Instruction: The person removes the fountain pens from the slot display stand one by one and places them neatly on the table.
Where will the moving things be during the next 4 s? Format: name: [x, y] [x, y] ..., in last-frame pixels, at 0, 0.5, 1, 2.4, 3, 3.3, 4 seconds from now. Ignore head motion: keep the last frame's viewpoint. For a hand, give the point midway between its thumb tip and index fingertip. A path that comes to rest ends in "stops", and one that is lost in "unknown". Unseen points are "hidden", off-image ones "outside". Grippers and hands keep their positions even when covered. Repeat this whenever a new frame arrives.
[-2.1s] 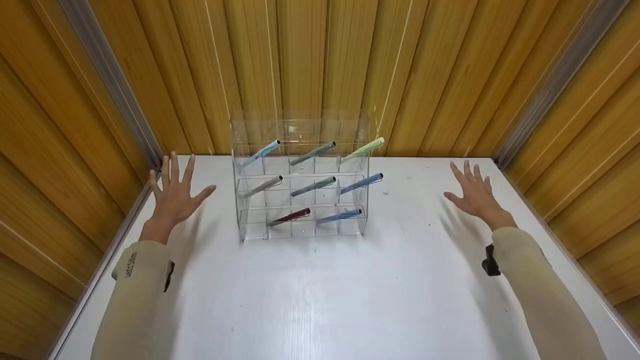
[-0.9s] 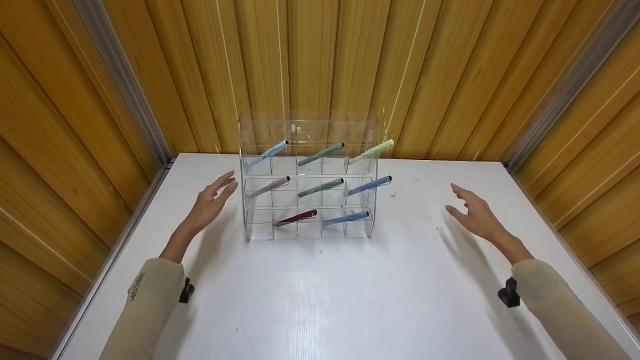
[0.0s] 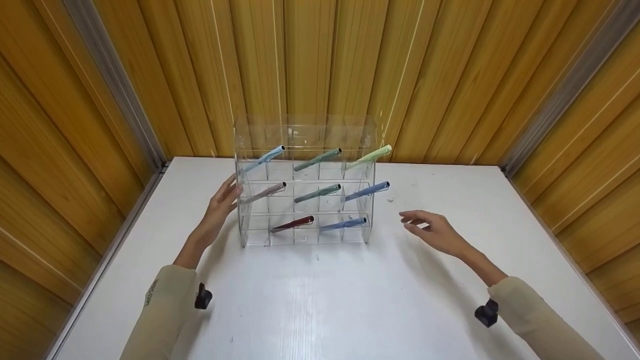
blue fountain pen: [343, 225] [343, 225] [343, 225] [343, 224] [345, 221] [353, 220] [371, 217]
right hand: [407, 224] [385, 232] [370, 229] [353, 226] [357, 224] [365, 220] [383, 211]

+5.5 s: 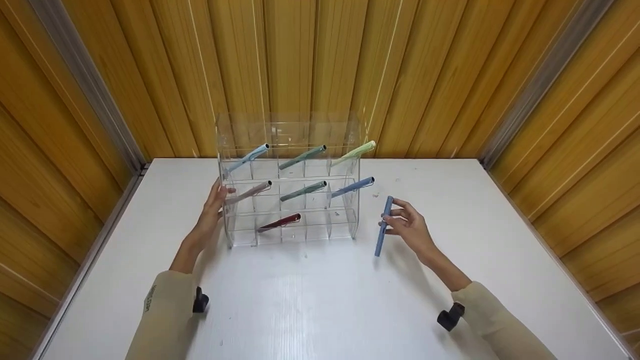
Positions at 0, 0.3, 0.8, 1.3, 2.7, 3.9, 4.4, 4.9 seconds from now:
blue fountain pen: [384, 226] [386, 227] [383, 237] [381, 241] stops
right hand: [393, 212] [394, 213] [387, 220] [384, 225] [384, 229] [374, 228] [345, 230] [327, 226]

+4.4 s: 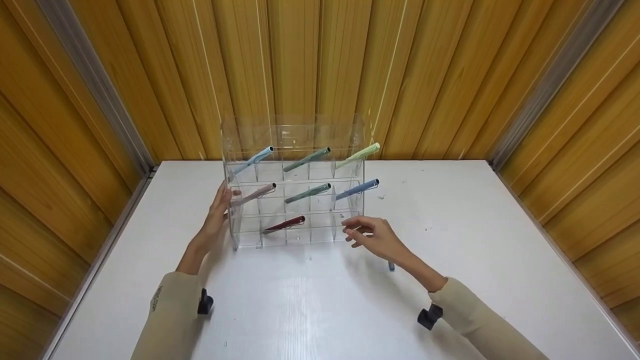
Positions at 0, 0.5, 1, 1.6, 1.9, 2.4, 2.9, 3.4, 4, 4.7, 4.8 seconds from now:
dark red fountain pen: [285, 225] [285, 225] [285, 225] [285, 225] [285, 225] [284, 226] [293, 222] [306, 217] [328, 215] [356, 215] [361, 216]
right hand: [350, 233] [331, 228] [313, 230] [299, 227] [294, 225] [295, 224] [303, 223] [317, 217] [337, 208] [367, 206] [373, 205]

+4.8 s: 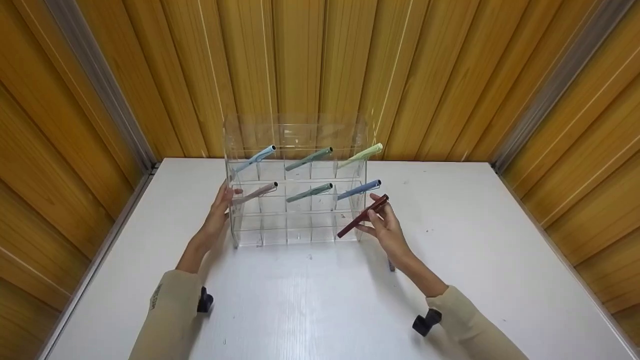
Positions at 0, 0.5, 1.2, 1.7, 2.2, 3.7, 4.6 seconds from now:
dark red fountain pen: [362, 216] [386, 219] [395, 225] [402, 228] [403, 232] [402, 245] [401, 245]
right hand: [374, 206] [395, 208] [403, 215] [411, 218] [410, 221] [404, 237] [409, 228]

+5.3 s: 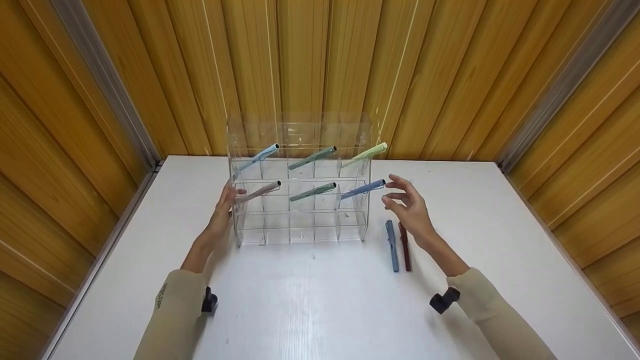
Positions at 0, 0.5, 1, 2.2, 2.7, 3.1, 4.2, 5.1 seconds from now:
blue fountain pen: [363, 189] [363, 189] [361, 189] [383, 183] [400, 186] [408, 197] [423, 215] [421, 235]
right hand: [392, 191] [379, 186] [371, 190] [397, 181] [419, 176] [421, 185] [434, 199] [425, 218]

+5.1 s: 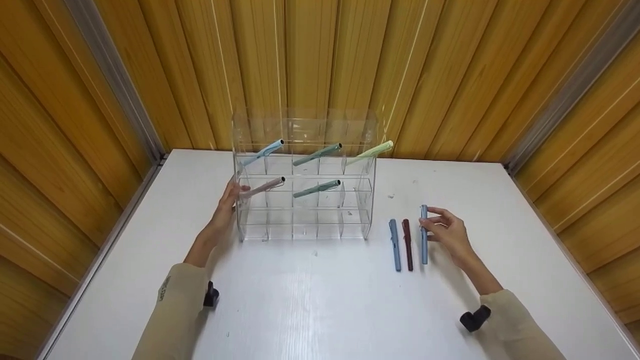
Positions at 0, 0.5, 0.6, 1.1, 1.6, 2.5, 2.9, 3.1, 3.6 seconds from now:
right hand: [429, 218] [429, 227] [428, 228] [426, 233] [425, 231] [435, 225] [426, 217] [416, 215] [388, 207]

